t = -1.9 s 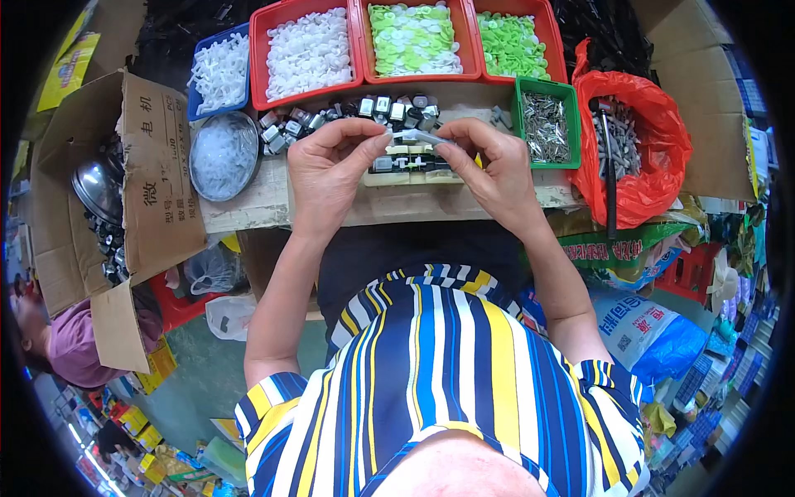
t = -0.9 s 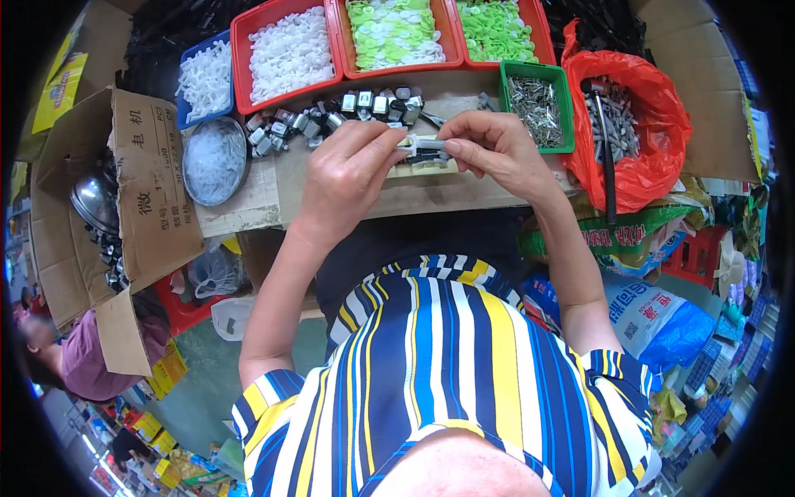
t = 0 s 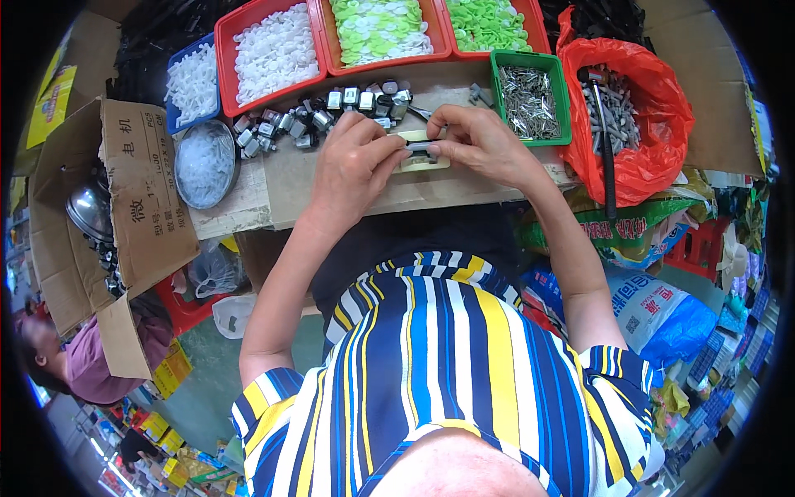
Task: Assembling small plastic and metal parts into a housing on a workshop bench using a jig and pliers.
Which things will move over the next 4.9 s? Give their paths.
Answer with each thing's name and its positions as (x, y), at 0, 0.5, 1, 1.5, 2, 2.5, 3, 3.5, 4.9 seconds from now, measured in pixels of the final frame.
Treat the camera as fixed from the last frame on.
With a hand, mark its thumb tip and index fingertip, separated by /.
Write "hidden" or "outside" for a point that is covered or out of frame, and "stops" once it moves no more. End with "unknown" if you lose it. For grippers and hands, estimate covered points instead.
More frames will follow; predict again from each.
black plastic housing cover: hidden hidden hidden hidden hidden outside (418, 116) (391, 151) (400, 147)
small mallet with black handle: (606, 145) (606, 145) (606, 145) (606, 145) (606, 145) (606, 145) (606, 145) (606, 145) (614, 123)
left hand: (399, 156)/(398, 142) (406, 155)/(404, 142) (390, 160)/(388, 137) (372, 157)/(369, 137) (358, 152)/(353, 131) (373, 143)/(371, 113) (372, 124)/(374, 115) (333, 155)/(316, 138) (385, 173)/(395, 144)
right hand: (431, 147)/(437, 139) (448, 137)/(465, 120) (712, 441)/(712, 403) (620, 369)/(606, 297) outside outside (441, 136)/(445, 99) (417, 164)/(415, 137) (609, 111)/(615, 114)

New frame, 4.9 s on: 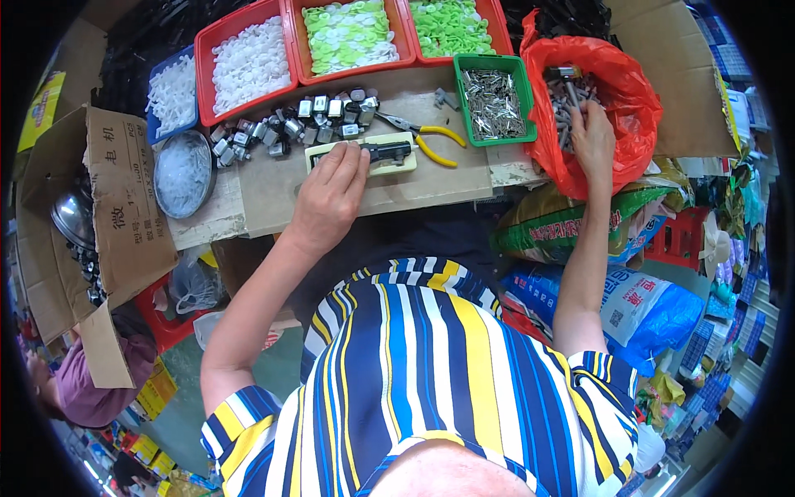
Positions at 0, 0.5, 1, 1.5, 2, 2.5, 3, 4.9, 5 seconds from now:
black plastic housing cover: (368, 153) (366, 152) (368, 154) (361, 155) (355, 154) (359, 154) (367, 153) (313, 152) (322, 150)
small mallet with black handle: (580, 118) (436, 167) (453, 156) (419, 142) (372, 160) (407, 173) (477, 153) (572, 138) (572, 138)
yellow-handled pliers: (419, 132) (419, 132) (419, 132) (419, 132) (419, 132) (419, 132) (419, 132) (413, 146) (412, 148)
left hand: (355, 179)/(362, 149) (357, 177)/(369, 148) (361, 179)/(369, 150) (367, 195)/(373, 166) (366, 195)/(372, 172) (347, 193)/(350, 171) (363, 170)/(366, 148) (327, 155)/(330, 130) (338, 151)/(339, 138)
right hand: (575, 108)/(581, 111) (439, 177)/(443, 163) (437, 173)/(441, 150) (404, 162)/(396, 122) (379, 168)/(379, 148) (409, 185)/(411, 167) (456, 170)/(458, 146) (441, 169)/(427, 160) (443, 172)/(418, 163)

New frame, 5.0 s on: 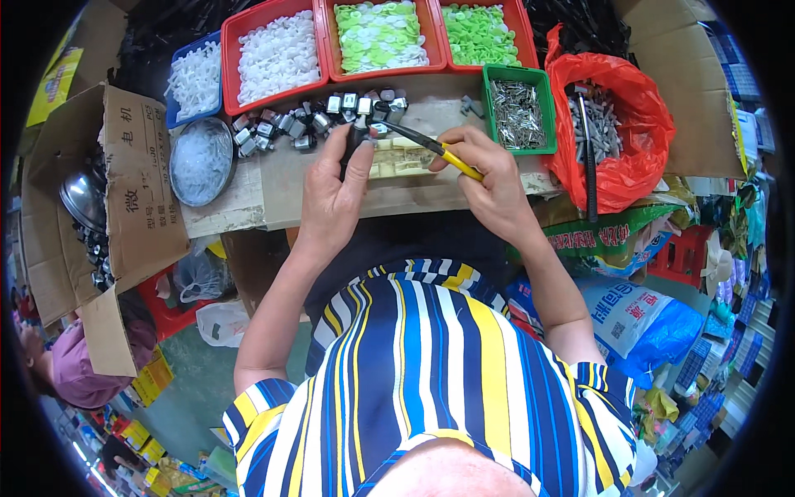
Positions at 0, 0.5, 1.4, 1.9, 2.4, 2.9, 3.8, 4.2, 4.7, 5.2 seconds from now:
black plastic housing cover: (353, 145) (373, 157) (268, 255) hidden hidden hidden hidden hidden hidden hidden
yellow-handled pliers: (441, 150) (430, 164) (465, 132) (456, 131) (441, 127) stops
left hand: (369, 147)/(369, 135) (385, 162)/(380, 163) (278, 263)/(267, 256) (319, 189)/(312, 180) (384, 138)/(399, 123) (378, 138)/(398, 121) (383, 147)/(398, 128) (324, 138)/(326, 122) (291, 126)/(284, 110) (280, 122)/(286, 112)
right hand: (468, 177)/(445, 166) (453, 178)/(444, 168) (476, 149)/(473, 142) (474, 150)/(471, 144) (480, 144)/(479, 126) outside outside outside (429, 160)/(416, 150) (416, 170)/(408, 161)

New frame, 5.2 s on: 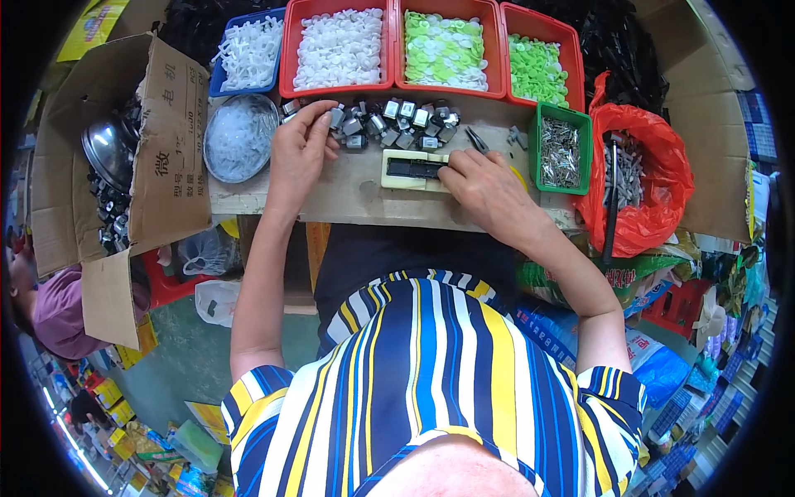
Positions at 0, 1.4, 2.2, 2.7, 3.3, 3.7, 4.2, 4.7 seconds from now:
small silver motor: (334, 118) (399, 163) (403, 165) (403, 165) (403, 165) hidden hidden hidden
small white plastic gear: hidden hidden hidden (370, 61) (424, 131) (425, 138) (434, 152) (428, 158)
small metal link piece: hidden hidden hidden (557, 142) (429, 137) (430, 140) (440, 147) hidden
left hand: (332, 115)/(338, 106) (397, 162)/(394, 161) (342, 79)/(344, 68) (364, 65)/(366, 57) (415, 139)/(419, 121) (415, 145)/(419, 129) (428, 161)/(431, 144) (426, 168)/(427, 152)
right hand: (457, 190)/(451, 179) (410, 179)/(415, 162) (551, 158)/(554, 154) (561, 148)/(563, 140) (427, 144)/(434, 148) (424, 151)/(430, 157) (441, 152)/(445, 147) (433, 160)/(430, 158)

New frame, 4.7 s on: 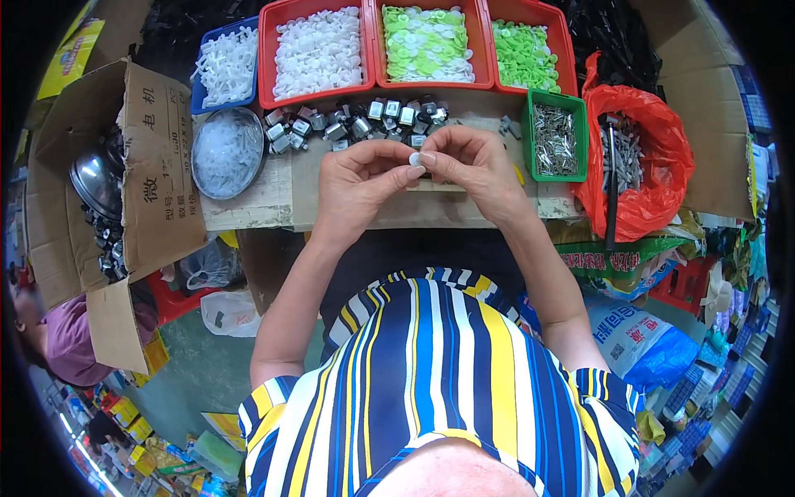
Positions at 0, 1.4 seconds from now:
left hand: (414, 169)/(414, 153) (406, 197)/(407, 176)

